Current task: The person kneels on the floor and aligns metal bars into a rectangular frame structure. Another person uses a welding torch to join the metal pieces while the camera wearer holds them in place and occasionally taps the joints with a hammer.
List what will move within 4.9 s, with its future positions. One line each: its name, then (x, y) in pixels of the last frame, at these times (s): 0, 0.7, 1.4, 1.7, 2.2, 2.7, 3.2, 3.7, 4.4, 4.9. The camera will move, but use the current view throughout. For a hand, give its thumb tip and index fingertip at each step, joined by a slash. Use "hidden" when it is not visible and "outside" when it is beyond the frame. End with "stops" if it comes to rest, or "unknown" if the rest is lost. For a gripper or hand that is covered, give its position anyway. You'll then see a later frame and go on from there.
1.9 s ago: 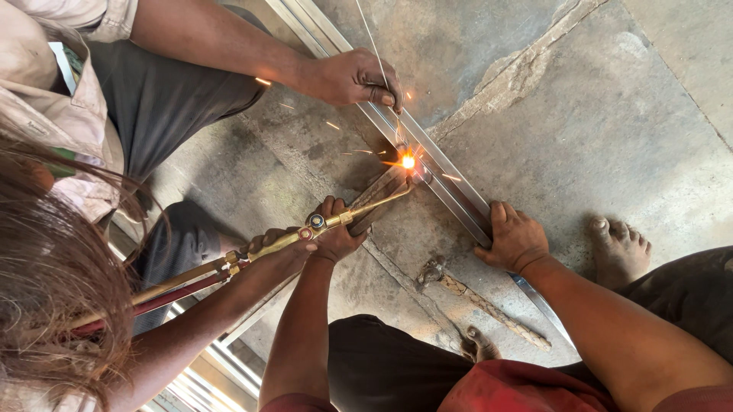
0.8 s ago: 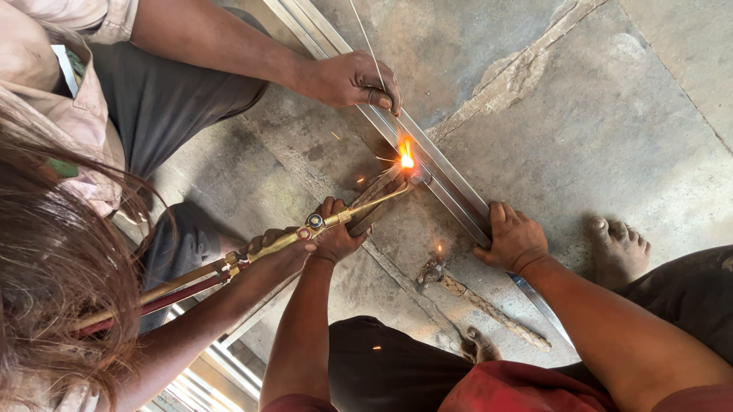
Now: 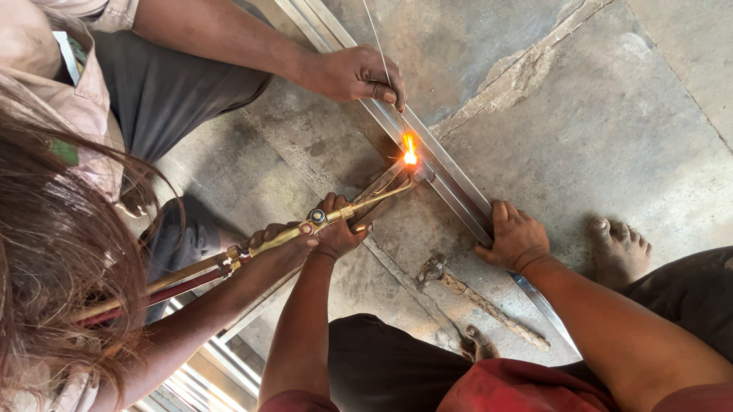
left hand: (371, 223)/(348, 210) (369, 226)/(349, 210) (368, 227)/(346, 209) (368, 227)/(346, 207) (368, 227)/(346, 205) (368, 227)/(348, 201) (369, 228)/(350, 197) (368, 228)/(350, 194) stops

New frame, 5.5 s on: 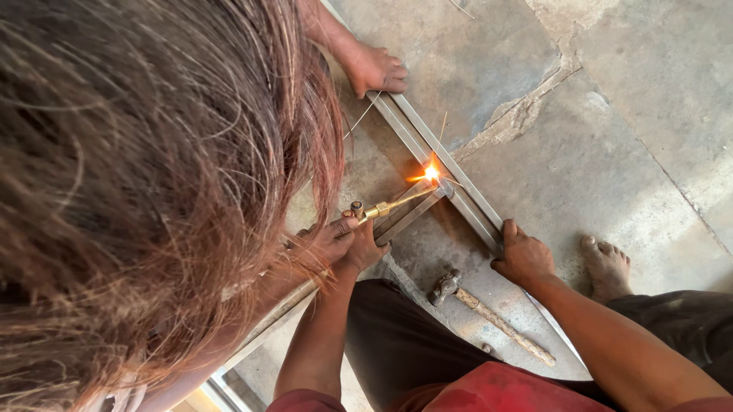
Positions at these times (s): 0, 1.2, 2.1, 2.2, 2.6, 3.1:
hammer with a worn wooden handle: (490, 316) (490, 316) (490, 316) (490, 316) (493, 317) (476, 295)
left hand: (388, 249)/(368, 215) (384, 244)/(365, 212) (320, 235)/(350, 210) (370, 244)/(361, 207) (390, 248)/(369, 216) (389, 246)/(366, 217)
right hand: (493, 265)/(507, 228) (493, 266)/(507, 232) (493, 264)/(508, 231) (488, 259)/(506, 227) (462, 310)/(482, 291) (479, 304)/(476, 292)

